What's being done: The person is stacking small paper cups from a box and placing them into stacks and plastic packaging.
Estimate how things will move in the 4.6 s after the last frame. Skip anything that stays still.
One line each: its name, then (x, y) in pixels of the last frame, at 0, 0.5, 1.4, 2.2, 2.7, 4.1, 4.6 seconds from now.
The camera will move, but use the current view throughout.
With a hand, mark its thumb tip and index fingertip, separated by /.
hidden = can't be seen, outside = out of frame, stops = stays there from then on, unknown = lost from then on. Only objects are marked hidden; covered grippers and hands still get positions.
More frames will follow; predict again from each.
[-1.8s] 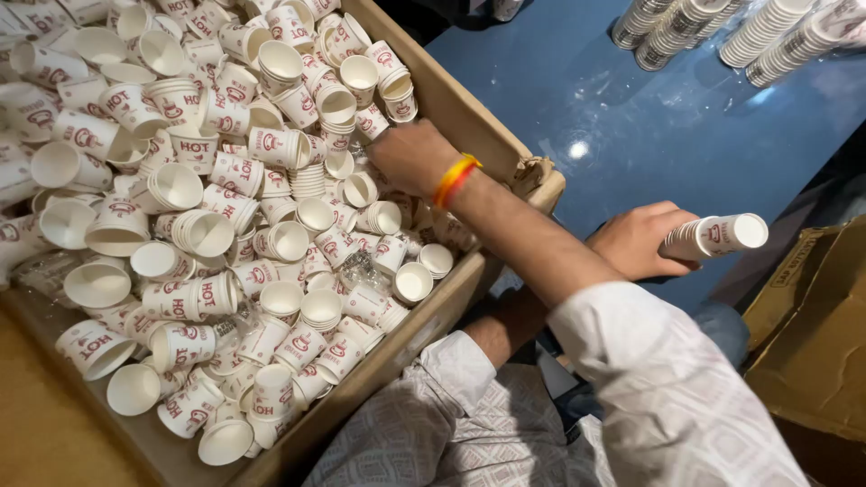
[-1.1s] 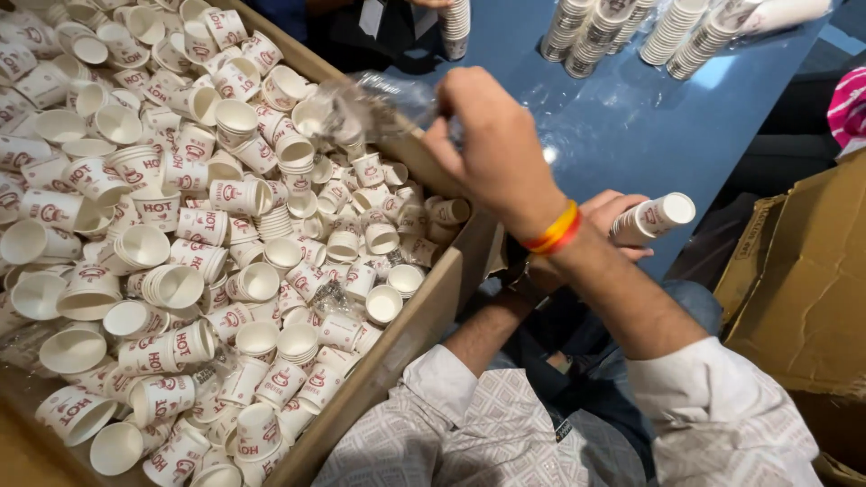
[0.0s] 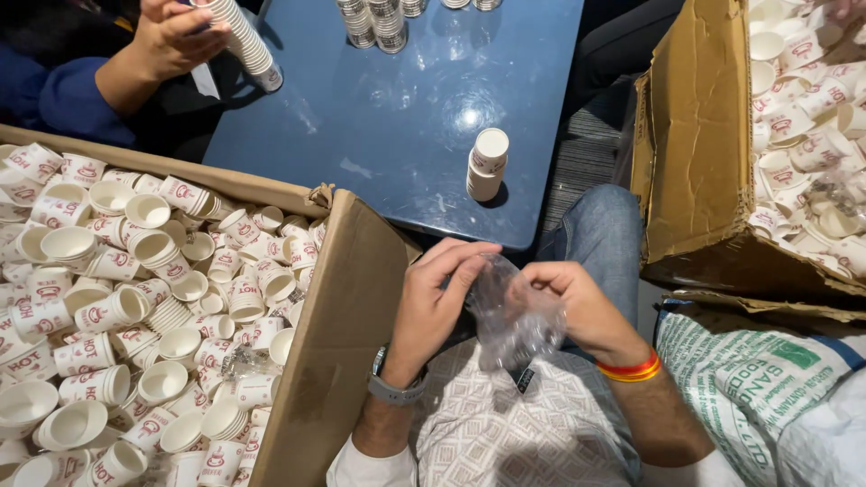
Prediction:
tall stack of paper cups: (487, 165) (487, 165) (487, 165) (463, 204) (492, 228) (498, 268) (507, 253)
clear plastic sleeve: (514, 311) (539, 337) (493, 155) (459, 196) (497, 235) (498, 268) (507, 253)
left hand: (481, 259)/(494, 245) (457, 255)/(467, 245) (460, 181)/(456, 177) (471, 206)/(485, 185) (510, 281)/(440, 196) (474, 257)/(486, 259) (460, 269)/(478, 241)
right hand: (515, 303)/(507, 300) (510, 270)/(500, 266) (507, 176)/(514, 177) (494, 237)/(513, 196) (525, 246)/(523, 222) (480, 298)/(494, 222) (496, 275)/(523, 224)

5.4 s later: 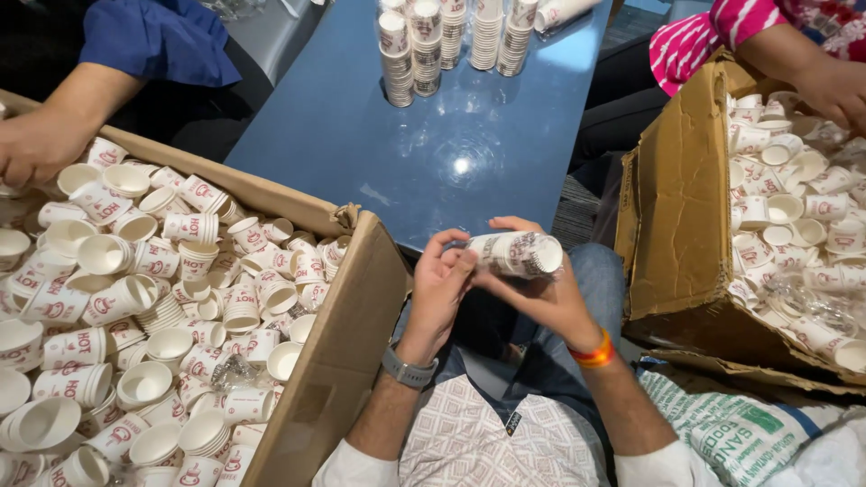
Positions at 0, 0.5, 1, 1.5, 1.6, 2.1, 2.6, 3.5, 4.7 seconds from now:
tall stack of paper cups: (511, 253) (469, 70) (447, 46) stops
clear plastic sleeve: (503, 253) (468, 67) (447, 46) stops
short stack of paper cups: hidden hidden hidden hidden hidden (186, 242) (177, 262) (398, 170) (462, 206)
left hand: (471, 254)/(468, 237) (453, 221)/(448, 215) (456, 223)/(451, 218) (447, 210)/(428, 189) (443, 211)/(435, 202) (445, 215)/(439, 210) (443, 214)/(437, 210) (449, 216)/(436, 207) (480, 218)/(465, 191)
right hand: (487, 298)/(498, 224) (446, 94)/(480, 85) (455, 104)/(461, 90) (318, 164)/(319, 157) (220, 248)/(210, 234) (196, 264)/(167, 219) (167, 266)/(155, 243) (380, 169)/(390, 149) (237, 270)/(244, 258)

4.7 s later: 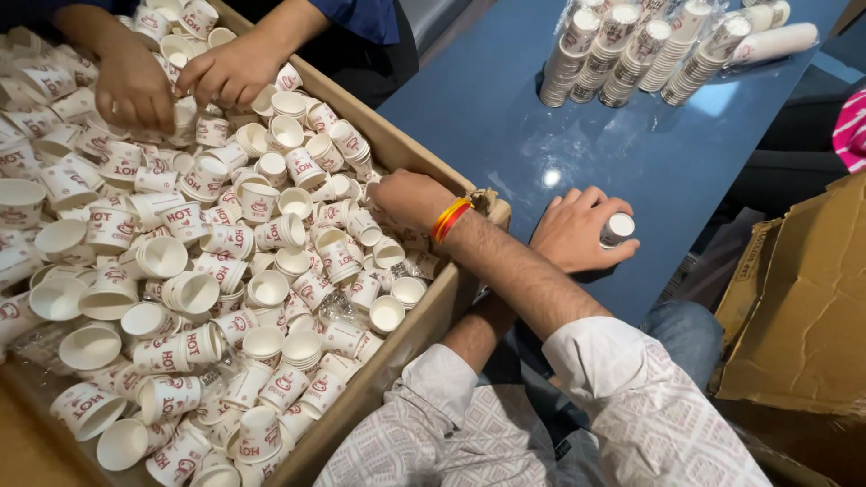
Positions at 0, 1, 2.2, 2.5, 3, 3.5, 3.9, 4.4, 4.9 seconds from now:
short stack of paper cups: (616, 231) hidden (649, 242) (643, 248) (636, 242) (642, 248) (649, 246) (647, 253) (649, 262)
white printed paper cup: hidden hidden (550, 197) (692, 242) (654, 237) (650, 245) hidden hidden hidden
left hand: (632, 249)/(624, 217) (630, 241)/(647, 206) (661, 268)/(664, 226) (648, 268)/(654, 239) (640, 264)/(657, 219) (640, 270)/(658, 218) (650, 266)/(654, 233) (649, 273)/(652, 237) (647, 283)/(654, 246)
right hand: (377, 215)/(385, 206) (614, 237)/(630, 223) (546, 223)/(553, 167) (666, 235)/(688, 216) (633, 231)/(647, 221) (654, 234)/(656, 223) (814, 320)/(831, 321) outside (710, 264)/(744, 255)

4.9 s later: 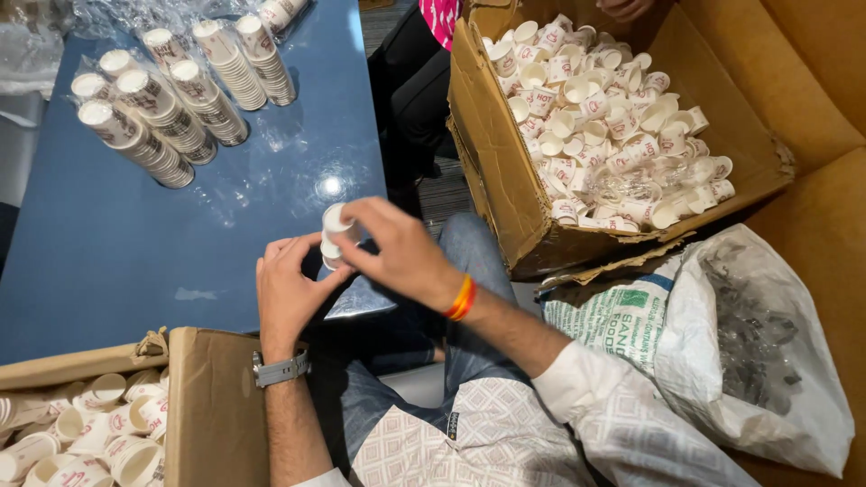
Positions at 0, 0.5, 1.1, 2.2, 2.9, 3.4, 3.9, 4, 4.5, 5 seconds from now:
white printed paper cup: (341, 223) (329, 250) hidden hidden hidden hidden hidden hidden hidden hidden
white printed paper cup: hidden hidden (547, 186) (319, 245) hidden hidden hidden hidden hidden hidden
white printed paper cup: hidden hidden hidden hidden hidden (545, 175) (383, 224) (339, 235) hidden hidden
right hand: (335, 241)/(344, 216) (340, 276)/(333, 242) (551, 192)/(546, 174) (312, 264)/(315, 231) (520, 143)/(529, 133) (552, 178)/(537, 156) (375, 236)/(376, 204) (328, 243)/(332, 214) (358, 227)/(361, 176) (540, 161)/(538, 149)

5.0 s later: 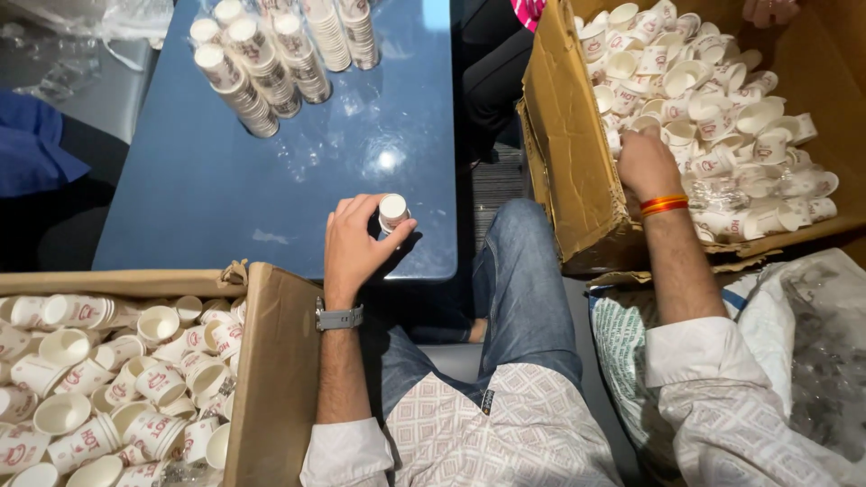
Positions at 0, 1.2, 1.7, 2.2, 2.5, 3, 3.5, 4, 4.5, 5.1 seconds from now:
white printed paper cup: (614, 141) (501, 169) hidden hidden hidden hidden hidden hidden hidden hidden
white printed paper cup: hidden hidden hidden hidden hidden (671, 148) (430, 193) (392, 193) (387, 204) hidden
left hand: (415, 223)/(393, 206) (412, 225)/(390, 204) (395, 228)/(384, 215) (416, 232)/(387, 197) (413, 227)/(389, 203) (413, 229)/(389, 205) (411, 229)/(389, 205) (410, 229)/(383, 195) (416, 237)/(379, 178) (410, 225)/(386, 202)
right hand: (624, 155)/(623, 143) (473, 177)/(510, 137) (369, 234)/(366, 212) (593, 134)/(612, 113) (639, 172)/(641, 163) (650, 160)/(679, 132) (437, 201)/(444, 175) (418, 180)/(403, 176) (466, 159)/(474, 154) (644, 186)/(630, 164)

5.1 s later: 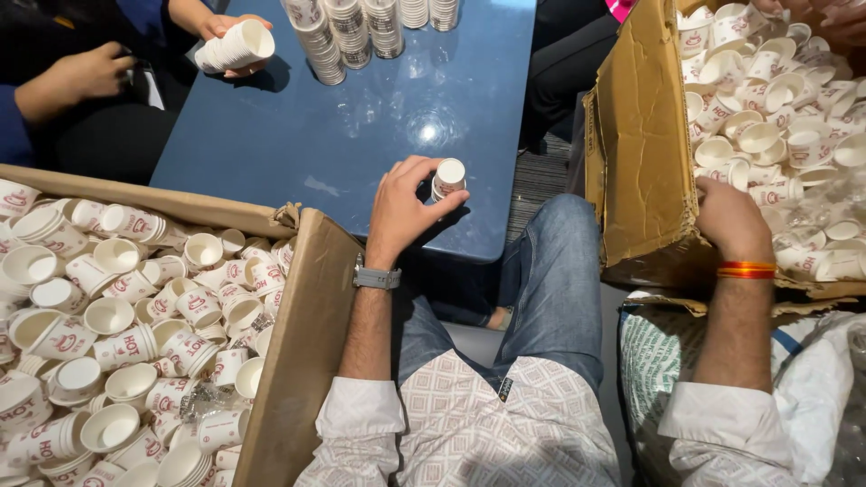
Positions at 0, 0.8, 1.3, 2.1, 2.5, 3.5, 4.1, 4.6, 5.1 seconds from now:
white printed paper cup: hidden (707, 204) (640, 191) (453, 156) (448, 179) hidden hidden hidden hidden
white printed paper cup: hidden hidden hidden hidden hidden hidden (728, 194) (557, 160) (463, 162)
left hand: (467, 195)/(447, 168) (462, 199)/(444, 169) (464, 198)/(448, 170) (458, 204)/(444, 177) (458, 205)/(443, 178) (474, 213)/(451, 170) (469, 207)/(449, 175) (464, 205)/(445, 174) (455, 204)/(442, 170)
right hand: (707, 206)/(696, 180) (702, 220)/(708, 192) (703, 228)/(700, 207) (455, 160)/(467, 149) (431, 193)/(453, 172) (724, 176)/(752, 155) (709, 205)/(748, 176) (576, 150)/(563, 129) (452, 161)/(471, 150)

